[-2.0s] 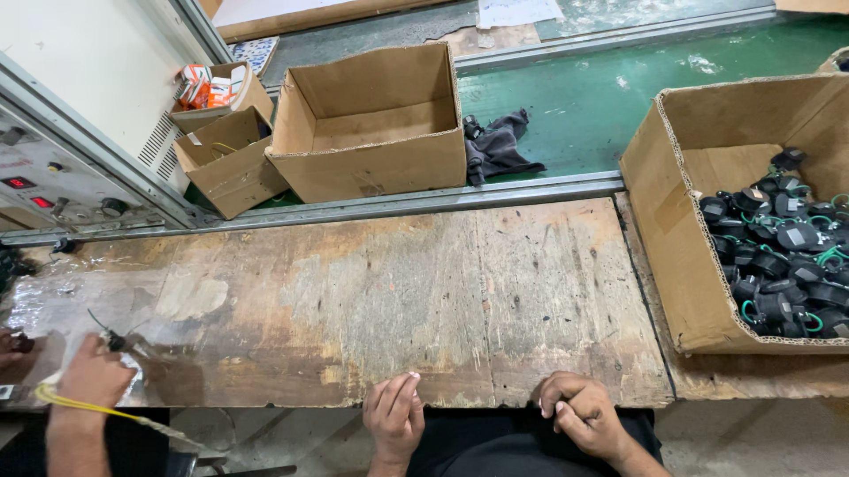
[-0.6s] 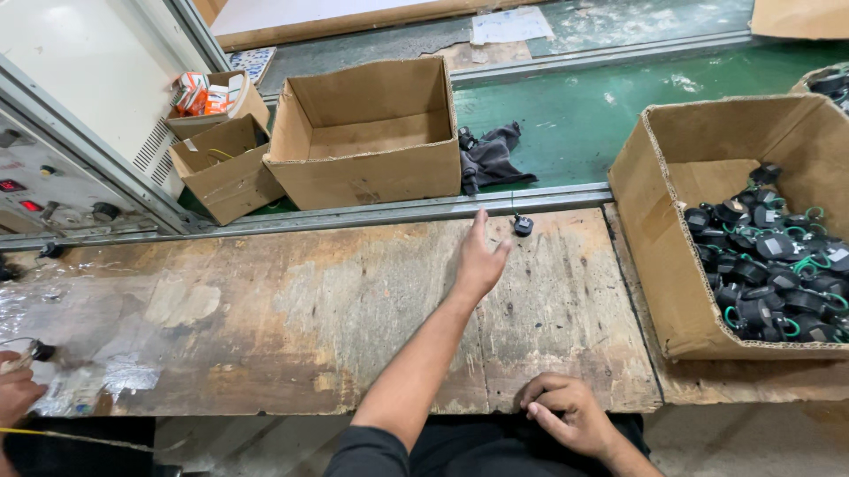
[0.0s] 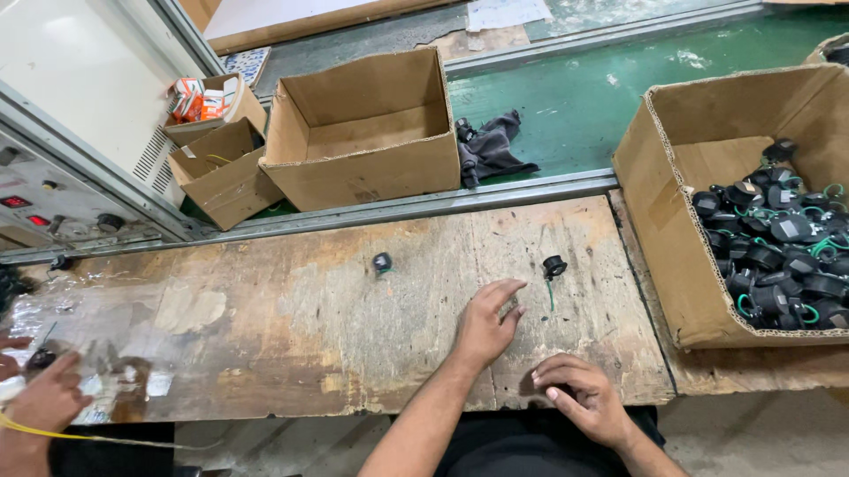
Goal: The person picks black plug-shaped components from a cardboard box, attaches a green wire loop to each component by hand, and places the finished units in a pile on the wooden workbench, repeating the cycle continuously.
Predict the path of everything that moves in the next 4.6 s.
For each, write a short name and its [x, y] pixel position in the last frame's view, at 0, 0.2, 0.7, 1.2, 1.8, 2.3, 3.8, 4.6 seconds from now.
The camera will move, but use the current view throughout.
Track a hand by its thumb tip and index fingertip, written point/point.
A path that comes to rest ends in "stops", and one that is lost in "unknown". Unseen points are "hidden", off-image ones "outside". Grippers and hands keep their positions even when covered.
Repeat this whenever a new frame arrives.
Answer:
black round component with green wire: [382, 262] [382, 262] [404, 255] [489, 370] [537, 380] [527, 395] [527, 383] hidden
black round component with green wire: hidden hidden hidden hidden hidden hidden [478, 330] [533, 379]
left hand: [524, 308]/[523, 281] [501, 303]/[502, 283] [439, 265]/[387, 238] [499, 359]/[497, 345] [535, 383]/[537, 370] [524, 374]/[516, 366] [464, 337]/[484, 319] [519, 356]/[524, 344]
right hand: [552, 391]/[542, 386] [553, 393]/[544, 385] [550, 394]/[542, 389] [548, 392]/[545, 346] [541, 397]/[538, 360] [540, 400]/[542, 371] [537, 399]/[516, 374] [532, 395]/[527, 361]

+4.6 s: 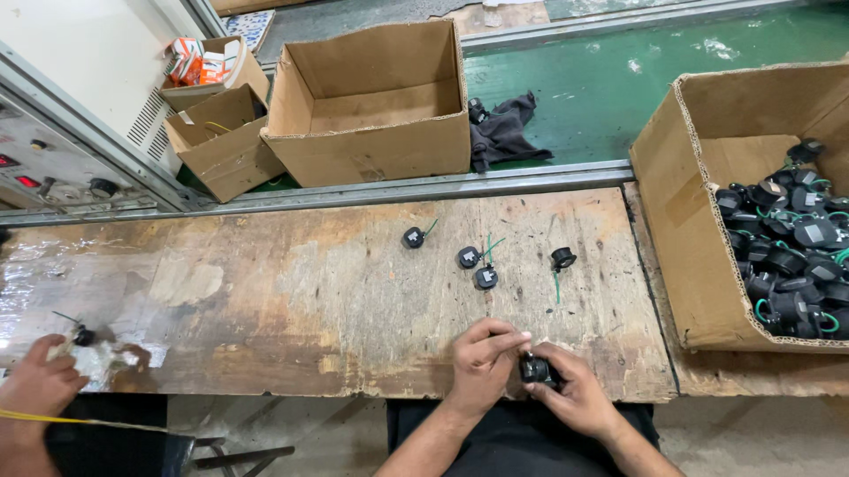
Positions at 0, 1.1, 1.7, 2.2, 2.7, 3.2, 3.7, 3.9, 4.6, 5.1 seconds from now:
black round component with green wire: [533, 370] [554, 376] [556, 373] hidden hidden hidden hidden hidden hidden hidden
black round component with green wire: [468, 257] [468, 257] [446, 306] [545, 367] [540, 379] [534, 385] [575, 386] [581, 380] [564, 396] [580, 386]
black round component with green wire: [486, 278] [486, 278] [486, 278] [486, 278] [486, 278] [486, 278] [492, 298] [508, 325] [542, 376] [555, 370]
left hand: [522, 347]/[527, 335] [474, 282]/[474, 267] [457, 307]/[453, 294] [537, 355]/[534, 344] [528, 359]/[534, 346] [536, 372]/[520, 365] [510, 303]/[493, 268] [518, 326]/[518, 309] [538, 376]/[534, 367] [532, 326]/[516, 321]
right hand: [530, 385]/[527, 351] [532, 384]/[535, 364] [534, 376]/[529, 358] [535, 386]/[538, 362] [527, 399]/[529, 360] [527, 391]/[534, 362] [536, 389]/[550, 376] [545, 377]/[550, 345] [529, 396]/[537, 362] [539, 392]/[548, 357]

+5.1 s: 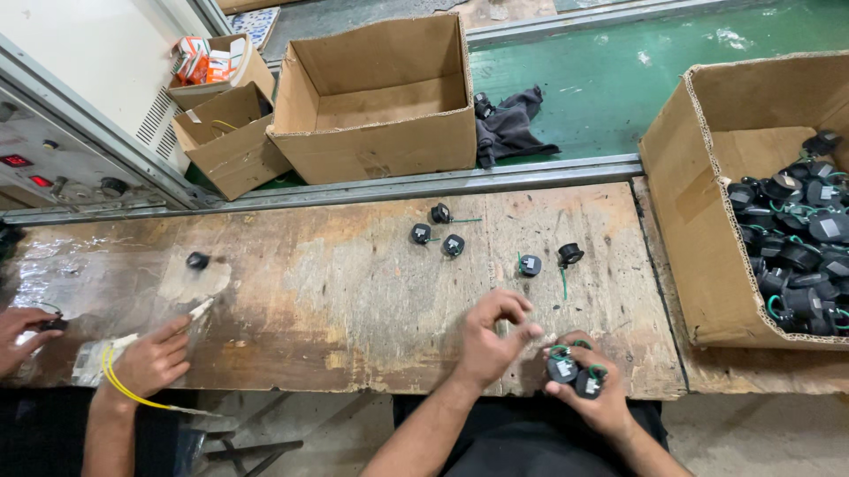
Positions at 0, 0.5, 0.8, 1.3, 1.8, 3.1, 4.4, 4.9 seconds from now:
black round component with green wire: [569, 254] [569, 254] [569, 254] [569, 254] [570, 249] [580, 339] [569, 323] [571, 331]
black round component with green wire: [588, 383] [621, 347] [610, 358] [617, 364] [630, 343] [623, 347] hidden hidden
black round component with green wire: [562, 367] [604, 330] [590, 341] [595, 350] [614, 329] [610, 327] hidden hidden
black round component with green wire: [529, 265] [521, 296] [566, 356] [569, 368] [591, 342] hidden hidden hidden
black round component with green wire: [452, 245] [452, 245] [452, 245] [452, 245] [452, 245] [452, 245] [556, 350] [555, 363]
left hand: [539, 323]/[522, 317] [530, 296]/[532, 290] [563, 332]/[574, 326] [580, 358]/[560, 348] [557, 289]/[583, 269] [571, 338]/[571, 327] [560, 325]/[566, 316] [570, 349]/[548, 344]
right hand: [546, 388]/[555, 354] [609, 347]/[593, 316] [588, 358]/[577, 320] [588, 362]/[583, 339] [617, 342]/[604, 320] [595, 351]/[600, 315] [573, 359]/[565, 309] [562, 371]/[562, 313]

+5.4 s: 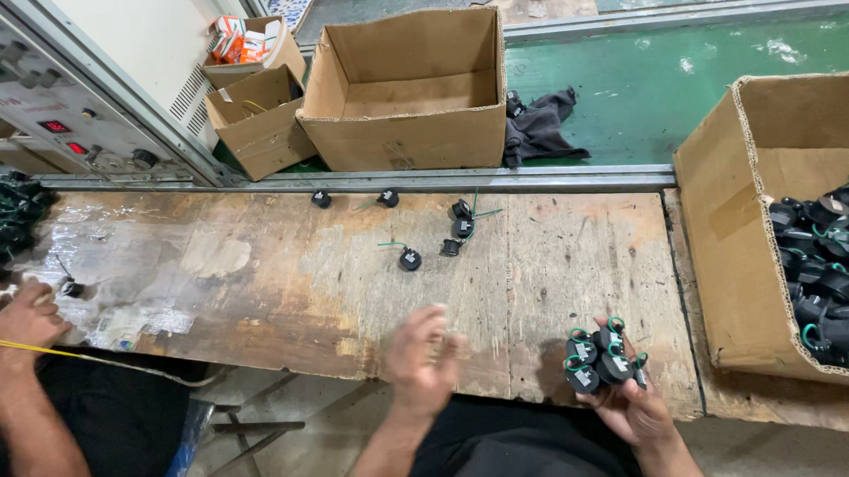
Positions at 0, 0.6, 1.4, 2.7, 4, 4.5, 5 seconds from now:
black round component with green wire: [410, 260] [410, 260] [410, 260] [410, 260] [530, 364] [526, 375] [531, 365]
left hand: [463, 332]/[447, 317] [159, 330]/[137, 322] [100, 273]/[70, 245] [498, 374]/[501, 351] [522, 368]/[522, 357] [410, 258]/[408, 254] [449, 224]/[426, 192]
right hand: [630, 383]/[602, 322] [618, 372]/[596, 317] [630, 369]/[607, 316] [796, 387]/[818, 355] [531, 379]/[526, 361] [515, 387]/[518, 364] [528, 374]/[520, 348]

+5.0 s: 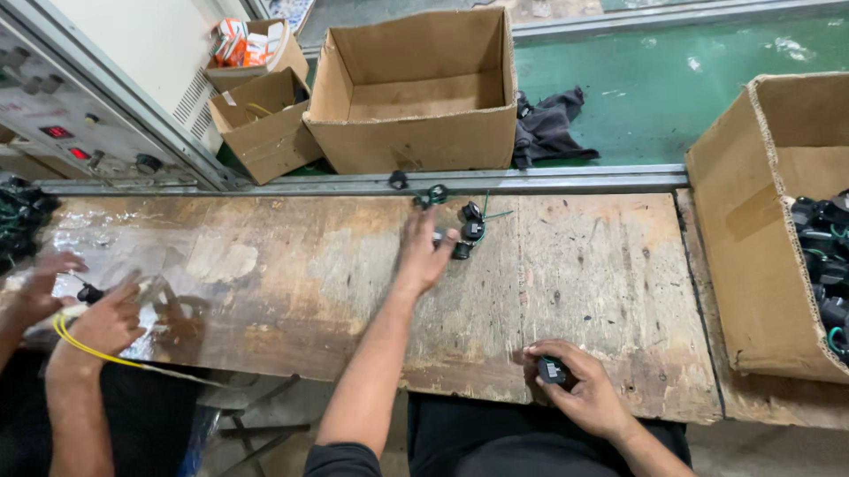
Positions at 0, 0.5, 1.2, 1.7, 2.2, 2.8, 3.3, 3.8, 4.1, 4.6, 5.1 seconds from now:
black round component with green wire: [550, 371] [549, 374] [551, 385] [590, 395] hidden hidden hidden hidden hidden hidden hidden
black round component with green wire: [460, 250] [554, 320] [554, 320] [554, 349] [554, 378] [545, 388] [565, 373] hidden hidden hidden hidden
black round component with green wire: hidden hidden [424, 199] [424, 199] [424, 199] [424, 199] [433, 219] [560, 382] [564, 378] [585, 379] [591, 377]
black round component with green wire: hidden hidden [491, 280] [490, 283] [490, 283] [490, 283] [490, 283] [490, 283] [490, 283] [490, 283] [456, 299]
left hand: [459, 227]/[434, 194] [432, 171]/[403, 142] [496, 303]/[498, 288] [577, 336]/[569, 304] [537, 362]/[540, 351] [546, 368]/[525, 355] [456, 214]/[435, 189] [565, 361]/[575, 348] [546, 367]/[551, 359] [511, 342]/[498, 343] [450, 293]/[453, 282]
right hand: [542, 378]/[533, 352] [545, 385]/[531, 359] [545, 389]/[530, 372] [575, 394]/[571, 387] [537, 391]/[538, 348] [534, 399]/[533, 372] [548, 380]/[537, 360] [542, 399]/[554, 353] [547, 393]/[548, 363] [544, 384]/[562, 374] [557, 380]/[552, 361]

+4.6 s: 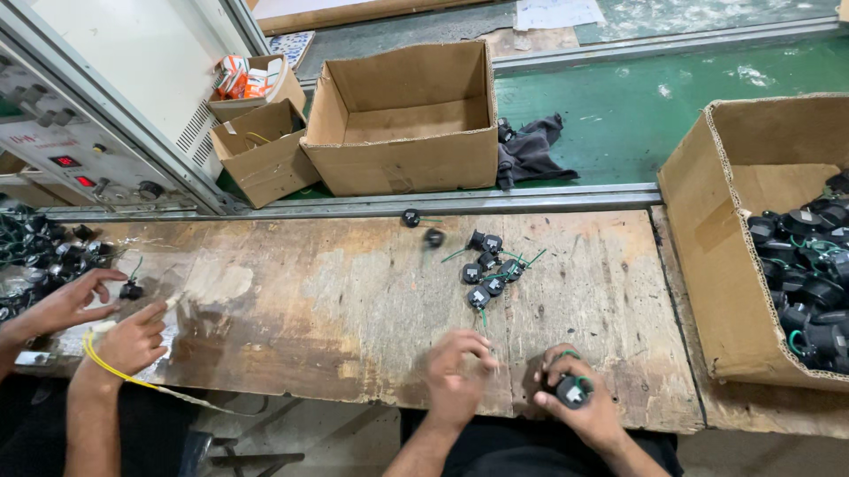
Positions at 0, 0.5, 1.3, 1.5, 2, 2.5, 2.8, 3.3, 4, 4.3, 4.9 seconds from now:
black round component with green wire: [573, 392] [579, 389] [552, 408] [573, 397] [595, 384] [582, 379] [594, 378] [594, 375] [656, 425] hidden hidden
black round component with green wire: [478, 298] [446, 315] [523, 395] [545, 387] [573, 374] [563, 361] [576, 359] [575, 357] [634, 400] hidden hidden
black round component with green wire: [471, 273] [471, 273] [471, 273] [471, 273] [462, 299] [541, 383] [548, 374] [550, 371] [602, 389] hidden hidden
left hand: [499, 356]/[487, 357] [441, 310]/[443, 299] [525, 380]/[507, 374] [492, 317]/[489, 314] [466, 305]/[451, 284] [539, 367]/[537, 350] [522, 347]/[525, 341] [527, 367]/[531, 359] [511, 370]/[504, 357] [523, 386]/[519, 364] [507, 320]/[482, 284]
right hand: [534, 398]/[551, 387] [546, 393]/[541, 374] [519, 410]/[520, 378] [532, 407]/[531, 376] [570, 393]/[553, 364] [551, 379]/[546, 348] [566, 376]/[558, 350] [565, 369]/[555, 347] [605, 404]/[616, 381] [795, 306]/[801, 301] [738, 334]/[746, 325]

